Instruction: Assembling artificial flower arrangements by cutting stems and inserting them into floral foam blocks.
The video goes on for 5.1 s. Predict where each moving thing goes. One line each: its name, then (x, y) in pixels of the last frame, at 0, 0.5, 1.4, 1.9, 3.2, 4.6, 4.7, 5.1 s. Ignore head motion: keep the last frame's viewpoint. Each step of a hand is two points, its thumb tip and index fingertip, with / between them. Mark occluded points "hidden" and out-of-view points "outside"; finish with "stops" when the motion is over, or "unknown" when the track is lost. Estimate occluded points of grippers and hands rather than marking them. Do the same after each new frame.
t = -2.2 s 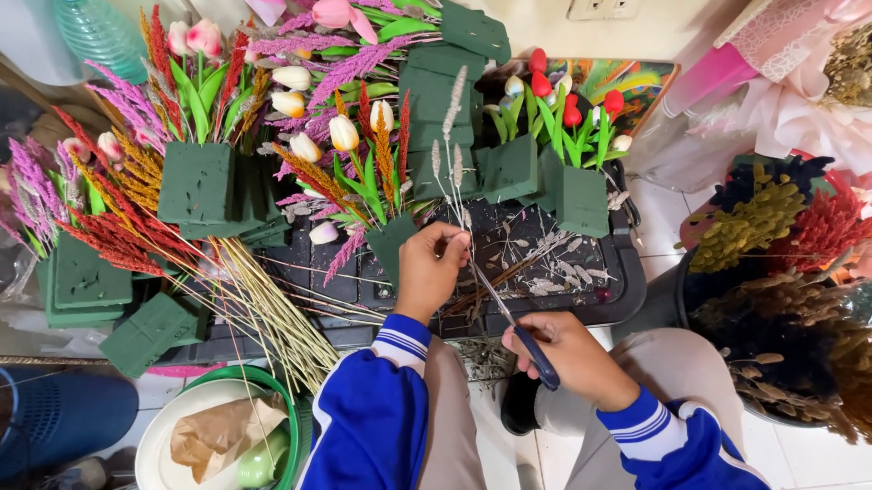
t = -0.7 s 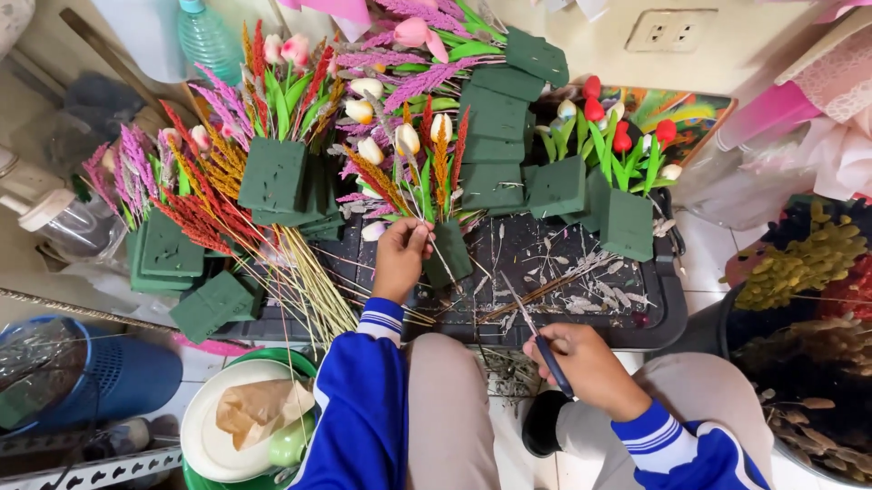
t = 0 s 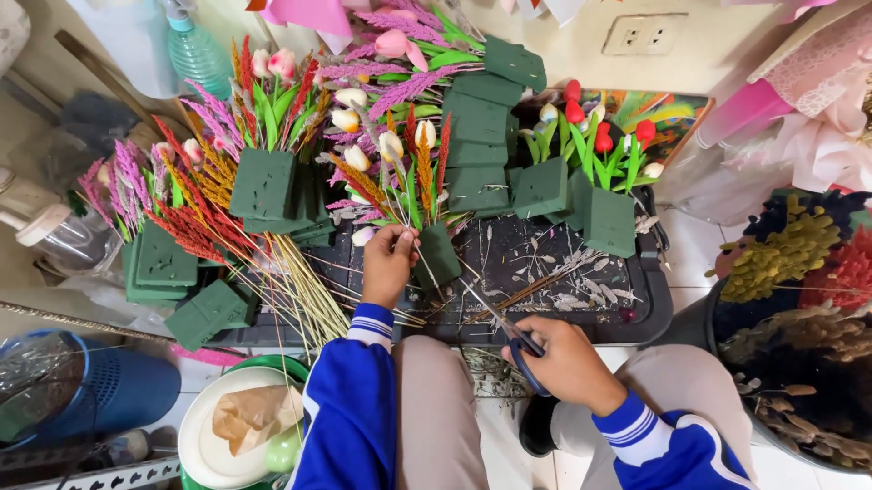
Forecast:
dark-handled scissors: (507, 328) (488, 314) (471, 313) (473, 313) (529, 283) hidden hidden hidden
grey dried grass sprig: (390, 193) (395, 195) (390, 199) (391, 198) (417, 182) (569, 192) (582, 204) (619, 192)
left hand: (408, 233)/(417, 238) (410, 237)/(421, 239) (406, 238)/(416, 238) (407, 237)/(418, 237) (433, 233)/(441, 233) (466, 248)/(397, 258) (461, 249)/(397, 259) (462, 273)/(405, 250)
right hand: (505, 352)/(508, 348) (491, 332)/(491, 317) (475, 332)/(471, 309) (480, 330)/(478, 307) (527, 313)/(545, 291) (512, 269)/(512, 259) (514, 269)/(514, 261) (537, 271)/(538, 261)

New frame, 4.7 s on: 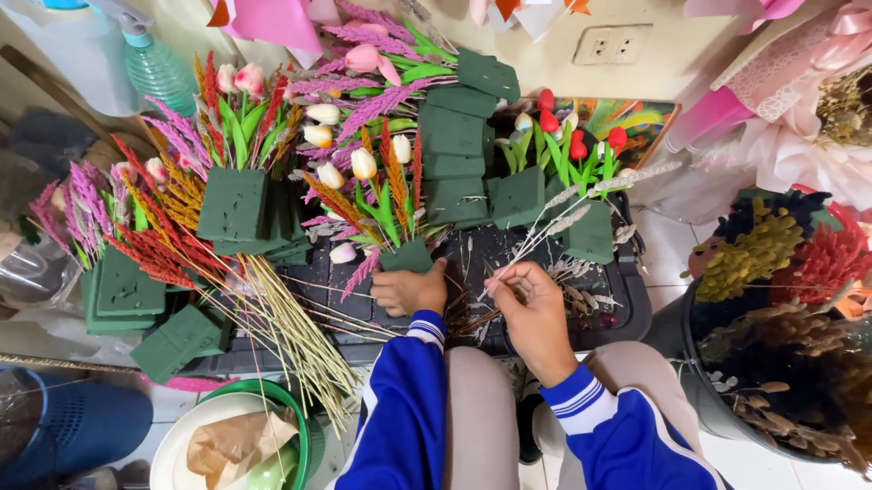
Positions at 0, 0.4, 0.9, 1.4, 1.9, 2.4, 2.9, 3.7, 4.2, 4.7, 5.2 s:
green foam block with white tulips and red and orange spikes: (398, 231) (392, 241) (463, 250) (470, 264) (472, 266) (469, 266) (469, 269) stops
grey dried grass sprig: (559, 218) (595, 207) (601, 139) (547, 121) (533, 123) (532, 120) (518, 122) (517, 124) (517, 137) (526, 144) (522, 152)
left hand: (441, 264)/(376, 277) (443, 291)/(384, 270) (449, 343)/(488, 273) (448, 338)/(480, 289) (456, 341)/(480, 292) (453, 340)/(475, 294) (453, 342)/(475, 294) (453, 332)/(482, 303) (454, 336)/(481, 298) (457, 335)/(483, 294) (456, 331)/(483, 301)
right hand: (495, 286)/(495, 278) (518, 288)/(518, 279) (543, 232)/(546, 223) (514, 249)/(510, 244) (513, 249)/(514, 240) (509, 252)/(508, 245) (500, 261)/(503, 261) (503, 259)/(503, 255) (500, 266)/(503, 273) (505, 274)/(508, 278) (502, 277)/(506, 286)

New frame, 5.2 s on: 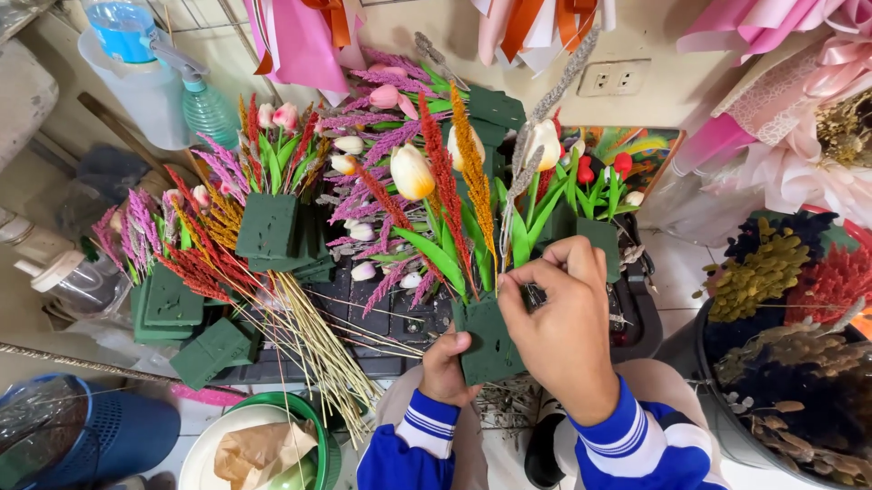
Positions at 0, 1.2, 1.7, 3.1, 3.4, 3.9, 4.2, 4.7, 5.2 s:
green foam block with white tulips and red and orange spikes: (485, 284) (488, 288) (478, 289) (461, 292) (461, 268) (490, 267) (477, 267) (480, 287) (480, 296)
grey dried grass sprig: (523, 169) (524, 184) (519, 182) (491, 190) (448, 147) (468, 164) (444, 135) (527, 138) (517, 153)
left hand: (468, 336)/(494, 309) (473, 341)/(498, 306) (466, 347)/(487, 303) (472, 342)/(478, 300) (491, 312)/(414, 280) (506, 317)/(445, 279) (507, 321)/(437, 271) (486, 363)/(519, 322) (478, 351)/(513, 324)
right hand: (507, 279)/(511, 288) (509, 283)/(509, 295) (503, 281)/(506, 291) (536, 276)/(562, 240) (462, 332)/(470, 288) (493, 307)/(482, 288) (484, 320)/(482, 279) (503, 265)/(502, 276) (506, 270)/(508, 291)

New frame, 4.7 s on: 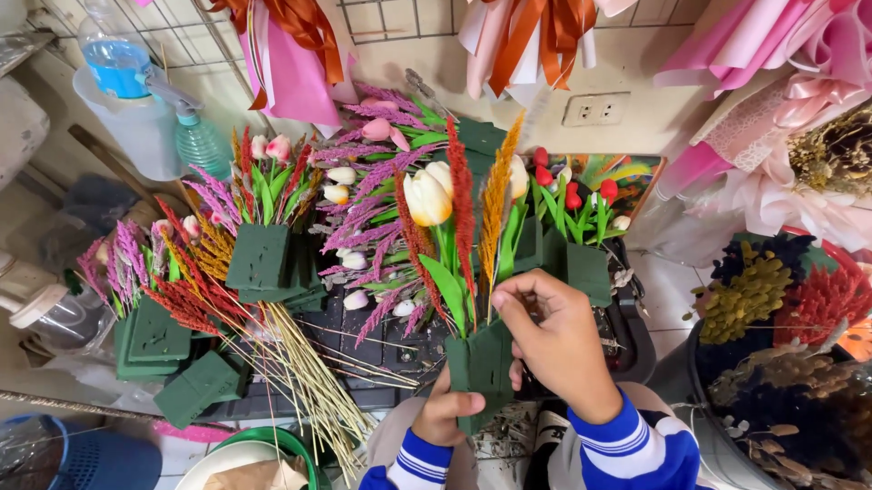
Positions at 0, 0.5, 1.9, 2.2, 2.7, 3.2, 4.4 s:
green foam block with white tulips and red and orange spikes: (476, 316) (476, 326) (516, 312) (524, 314) (372, 276) (449, 238) (462, 262)
grey dried grass sprig: (519, 170) (510, 185) (547, 190) (555, 210) (321, 188) (419, 171) hidden
left hand: (483, 395)/(515, 350) (476, 383)/(509, 353) (537, 372)/(463, 296) (540, 367)/(455, 299) (432, 311)/(360, 294) (482, 274)/(428, 261) (488, 352)/(481, 337)
right hand: (499, 294)/(498, 305) (502, 299)/(504, 321) (528, 302)/(519, 291) (528, 300)/(517, 292) (527, 307)/(516, 303) (538, 359)/(534, 349) (546, 377)/(540, 351)

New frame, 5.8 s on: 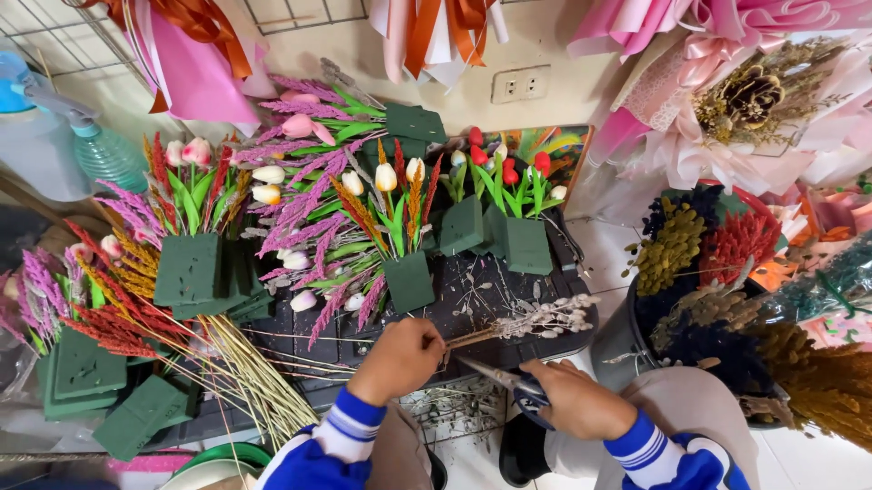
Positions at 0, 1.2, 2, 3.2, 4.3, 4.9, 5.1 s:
dark-handled scissors: (512, 384) (522, 284) (583, 267) (553, 283) (510, 279) (500, 296) (504, 344)
bunch of grey dried grass stems: (515, 327) (479, 230) (556, 229) (532, 229) (494, 239) (493, 236) (495, 245)
grey dried grass sprig: hidden hidden (506, 196) (472, 210) (455, 226) (424, 218) (408, 219)
left hand: (436, 343)/(440, 361) (501, 331)/(492, 329) (473, 320)/(475, 315) (478, 310)/(483, 304) (493, 322)/(495, 316) (470, 300)/(471, 294) (447, 286)/(450, 281)
right hand: (543, 415)/(523, 366) (501, 304)/(516, 281) (551, 280)/(583, 263) (527, 295)/(547, 280) (492, 303)/(511, 277) (487, 325)/(501, 298) (492, 368)/(501, 342)

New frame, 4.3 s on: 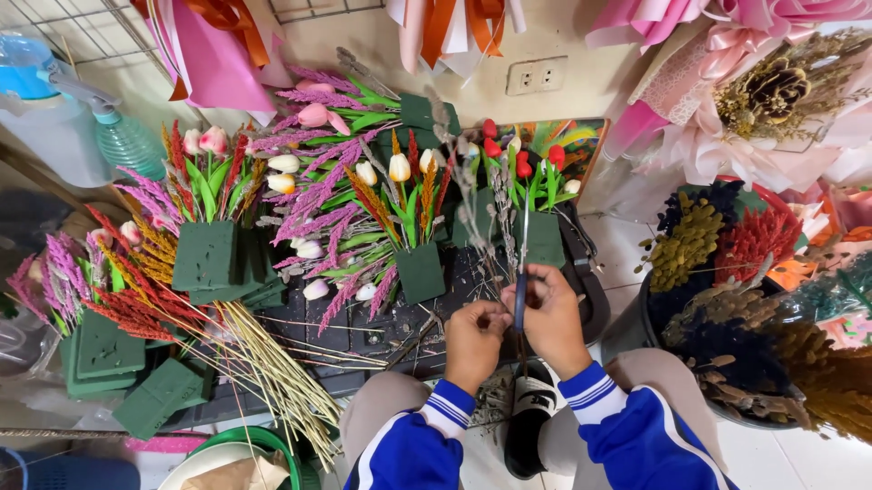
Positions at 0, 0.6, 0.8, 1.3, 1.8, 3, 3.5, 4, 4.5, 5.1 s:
dark-handled scissors: (522, 272) (509, 290) (510, 336) (507, 358) (506, 359) (489, 326) (489, 332) (485, 326) (479, 325) (486, 337)
grey dried grass sprig: (467, 218) (437, 209) (421, 209) (433, 204) (435, 205) (423, 203) (409, 200) (407, 203) (435, 203) (468, 196)
left hand: (503, 314)/(505, 309) (481, 292)/(482, 286) (459, 277)/(461, 273) (457, 271)/(461, 265) (459, 271)/(464, 267) (452, 273)/(455, 268) (437, 272)/(442, 263) (444, 272)/(442, 267) (451, 276)/(451, 270) (465, 277)/(466, 273)
right hand: (503, 296)/(523, 270) (497, 317)/(512, 290) (502, 360)/(511, 334) (504, 375)/(509, 369) (502, 375)/(507, 369) (486, 348)/(499, 326) (489, 357)/(498, 338) (487, 361)/(499, 331) (487, 360)/(487, 341) (573, 294)/(570, 290)

